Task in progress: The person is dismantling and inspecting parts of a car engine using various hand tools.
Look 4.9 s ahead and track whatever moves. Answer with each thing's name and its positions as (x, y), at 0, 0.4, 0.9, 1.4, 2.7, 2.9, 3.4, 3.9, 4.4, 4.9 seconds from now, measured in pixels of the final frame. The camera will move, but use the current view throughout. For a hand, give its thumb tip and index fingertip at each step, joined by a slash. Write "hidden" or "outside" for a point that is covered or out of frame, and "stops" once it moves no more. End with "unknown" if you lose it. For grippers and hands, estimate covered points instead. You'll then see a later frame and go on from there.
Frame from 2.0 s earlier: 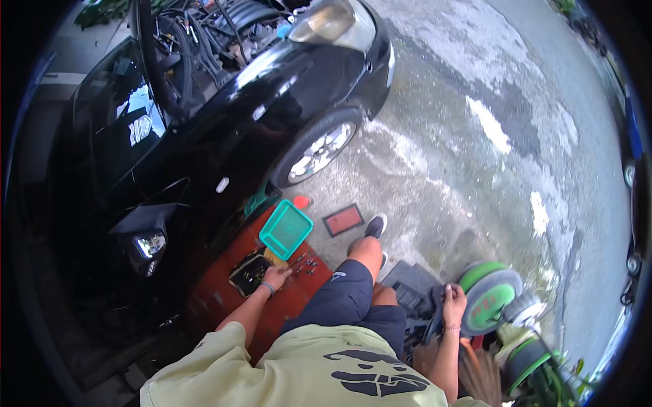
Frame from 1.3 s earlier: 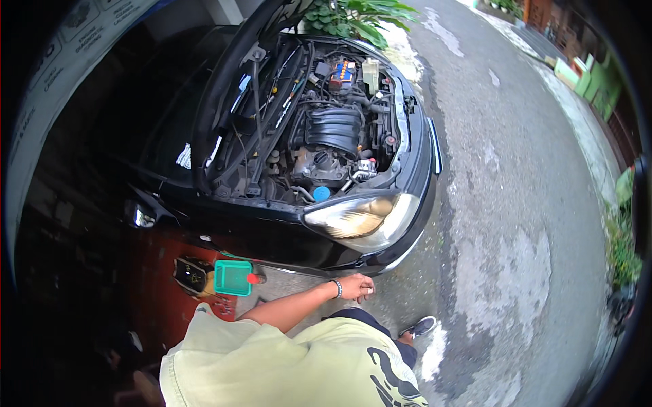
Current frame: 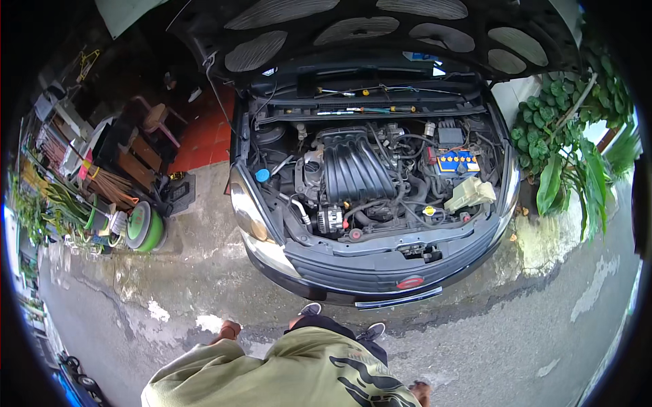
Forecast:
chrome extension bar with socket: (354, 110) (354, 110) (354, 110) (354, 110) (354, 110) (339, 109) (356, 174) (378, 213) (371, 193) (423, 135)
short metal socket adapter: (264, 330) (272, 363) (268, 299) (266, 310) (269, 326) (269, 306) (333, 182) (364, 214) (362, 195) (438, 136)
left hand: (230, 337)/(234, 333) (277, 364)/(277, 363) (266, 299)/(273, 302) (264, 311)/(272, 313) (268, 324)/(272, 321) (274, 309)/(272, 311) (333, 188)/(332, 176) (364, 225)/(371, 202) (363, 200)/(367, 188) (342, 156)/(331, 147)
right hand: (417, 374)/(414, 374) (472, 271)/(472, 270) (399, 256)/(400, 253) (352, 130)/(350, 128) (331, 117)/(336, 115) (338, 118)/(339, 114) (351, 177)/(351, 172) (384, 213)/(391, 219) (378, 195)/(383, 203) (429, 136)/(428, 135)

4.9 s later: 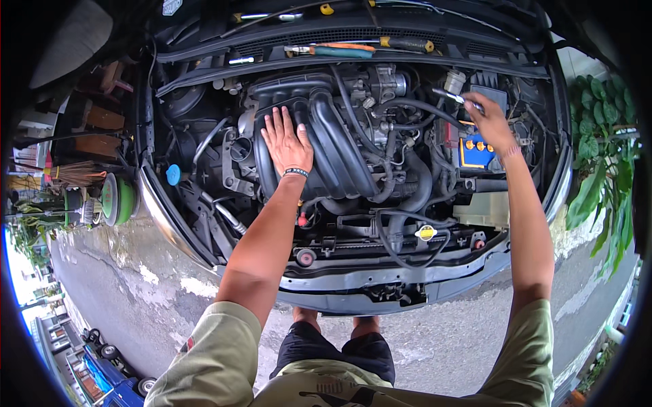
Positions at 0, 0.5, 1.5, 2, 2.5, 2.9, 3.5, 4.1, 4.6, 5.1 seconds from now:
ratchet wrench with yellow and black handle: (265, 16) (265, 16) (265, 16) (265, 16) outside outside (388, 353) (425, 392) outside outside
chrome extension bar with socket: (449, 96) (399, 72) (440, 105) (229, 197) (225, 302) (218, 296) (354, 359) (357, 376) outside outside
short metal socket adapter: (476, 106) (474, 105) (469, 102) (227, 183) (223, 291) (216, 291) (375, 356) (373, 385) outside outside
left hand: (292, 123)/(274, 106) (291, 127)/(276, 108) (311, 134)/(287, 106) (225, 200)/(236, 200) (222, 301)/(236, 306) (227, 290)/(231, 301) (366, 376)/(372, 358) (360, 393)/(366, 378) outside outside
right hand: (459, 102)/(458, 98) (415, 70)/(411, 73) (444, 91)/(451, 103) outside (296, 0)/outside outside (419, 318)/(402, 330) (474, 364)/(422, 375) outside outside

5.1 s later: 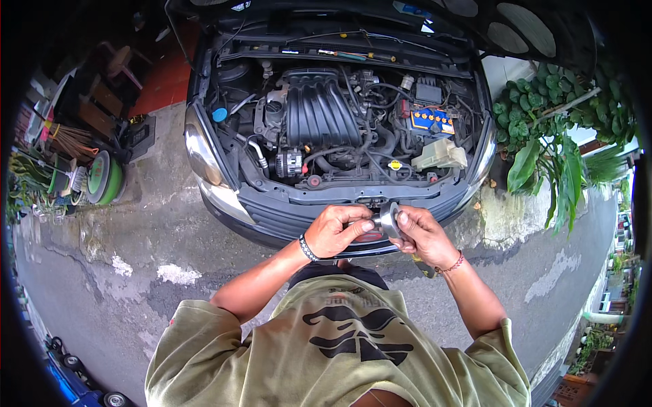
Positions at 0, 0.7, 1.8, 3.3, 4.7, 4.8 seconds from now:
ratchet wrench with yellow and black handle: (399, 230) (411, 226) (412, 242) (426, 97) (402, 83) (403, 87)
chrome extension bar with socket: (365, 222) (364, 238) hidden (393, 78) (375, 79) (373, 78)
short metal socket adapter: (377, 221) (376, 236) (387, 256) (409, 82) (388, 80) (387, 80)
left hand: (372, 222)/(369, 222) (373, 227)/(357, 247) (387, 258)/(378, 258) (436, 108)/(429, 95) (417, 81)/(409, 85) (415, 83)/(409, 90)
right hand: (401, 214)/(386, 228) (396, 251)/(396, 218) (381, 275)/(392, 236) (410, 78)/(404, 83) (384, 76)/(390, 81) (384, 76)/(390, 82)

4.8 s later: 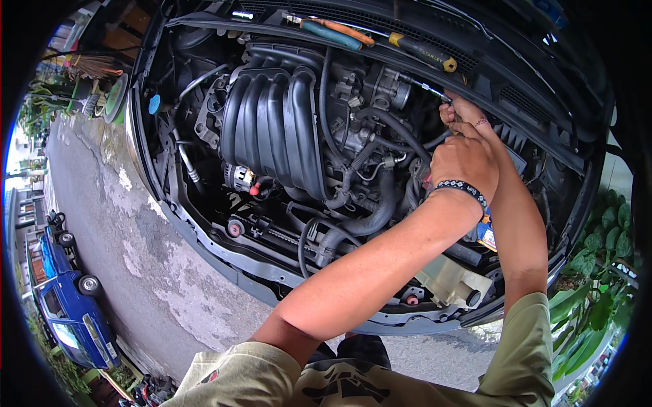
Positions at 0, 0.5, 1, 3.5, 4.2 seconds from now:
ratchet wrench with yellow and black handle: (455, 132) (438, 152) (449, 152) (415, 151) (421, 160)
chrome extension bar with socket: (420, 84) (422, 84) (431, 88) (408, 107) (410, 107)
short metal socket adapter: (444, 98) (440, 92) (453, 100) (424, 115) (426, 117)
left hand: (477, 144)/(462, 147) (436, 194)/(422, 155) (455, 175)/(448, 143) (395, 107)/(394, 113) (392, 99)/(385, 97)
right hand: (442, 88)/(447, 103) (445, 86)/(443, 95) (465, 92)/(456, 96) (435, 105)/(426, 110) (436, 107)/(429, 113)

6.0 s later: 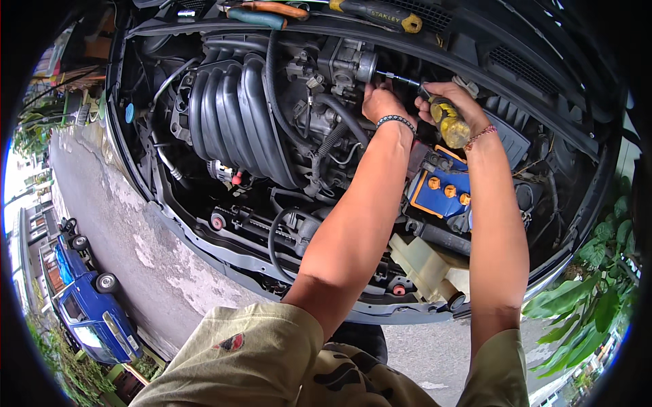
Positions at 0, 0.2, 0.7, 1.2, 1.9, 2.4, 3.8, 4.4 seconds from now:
ratchet wrench with yellow and black handle: (444, 116) (455, 93) (468, 100) (420, 138) hidden hidden hidden hidden
short metal socket adapter: (417, 85) (416, 79) (418, 79) (416, 100) hidden hidden hidden hidden
left hand: (378, 84)/(375, 74) (374, 67)/(378, 65) (375, 66)/(379, 62) (376, 83)/(376, 74) (371, 122)/(359, 107) (307, 203)/(328, 192) (282, 199)/(295, 183) (297, 187)/(309, 167)
right hand: (426, 83)/(425, 89) (432, 71)/(426, 77) (458, 80)/(447, 85) (420, 106)/(416, 110) (463, 50)/(452, 71) (461, 69)/(451, 93) (477, 84)/(461, 95) (475, 70)/(452, 91)

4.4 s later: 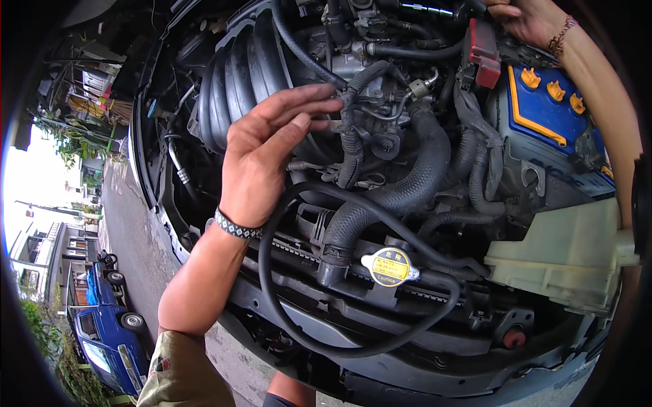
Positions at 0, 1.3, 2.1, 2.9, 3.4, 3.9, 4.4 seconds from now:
ratchet wrench with yellow and black handle: hidden (474, 9) outside (484, 1) outside outside outside
chrome extension bar with socket: hidden (417, 2) (423, 10) (428, 22) stops
short metal socket adapter: hidden outside outside outside (450, 24) (447, 18) (447, 19)
left hand: (311, 108)/(332, 85) (407, 19)/(400, 17) (406, 19)/(400, 21) (412, 15)/(414, 15) (421, 12)/(434, 14) (415, 10)/(426, 9) (412, 4)/(426, 10)
right hand: outside outside outside (460, 7)/outside outside outside outside

